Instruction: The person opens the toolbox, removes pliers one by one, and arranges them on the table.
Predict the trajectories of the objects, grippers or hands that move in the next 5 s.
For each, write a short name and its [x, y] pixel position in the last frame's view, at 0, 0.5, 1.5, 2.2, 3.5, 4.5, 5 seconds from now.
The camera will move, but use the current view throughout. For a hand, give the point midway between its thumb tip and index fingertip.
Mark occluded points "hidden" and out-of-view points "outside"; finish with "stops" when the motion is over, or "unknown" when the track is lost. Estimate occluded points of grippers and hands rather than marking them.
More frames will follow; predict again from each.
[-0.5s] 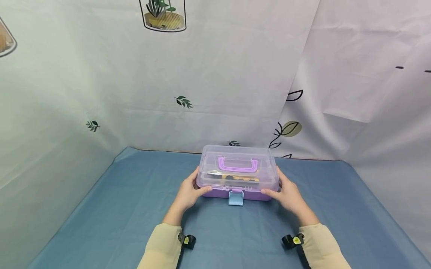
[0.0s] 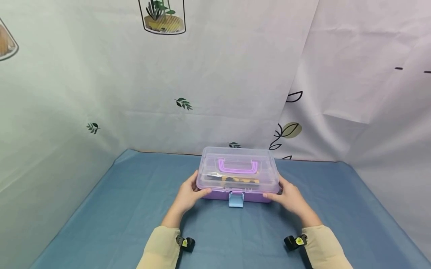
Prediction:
left hand: [201, 180] [203, 181] [203, 179] [203, 178] [201, 175] [198, 172] [199, 169]
right hand: [267, 183] [267, 186] [268, 185] [268, 183] [270, 178] [270, 176] [272, 174]

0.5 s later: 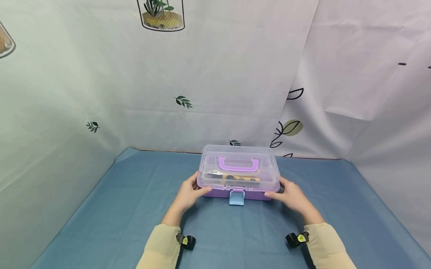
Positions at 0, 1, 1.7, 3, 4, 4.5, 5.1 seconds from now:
left hand: [203, 179] [203, 178] [203, 177] [202, 174] [199, 171] [199, 168] [200, 165]
right hand: [268, 185] [268, 183] [269, 181] [271, 177] [271, 174] [272, 172] [278, 171]

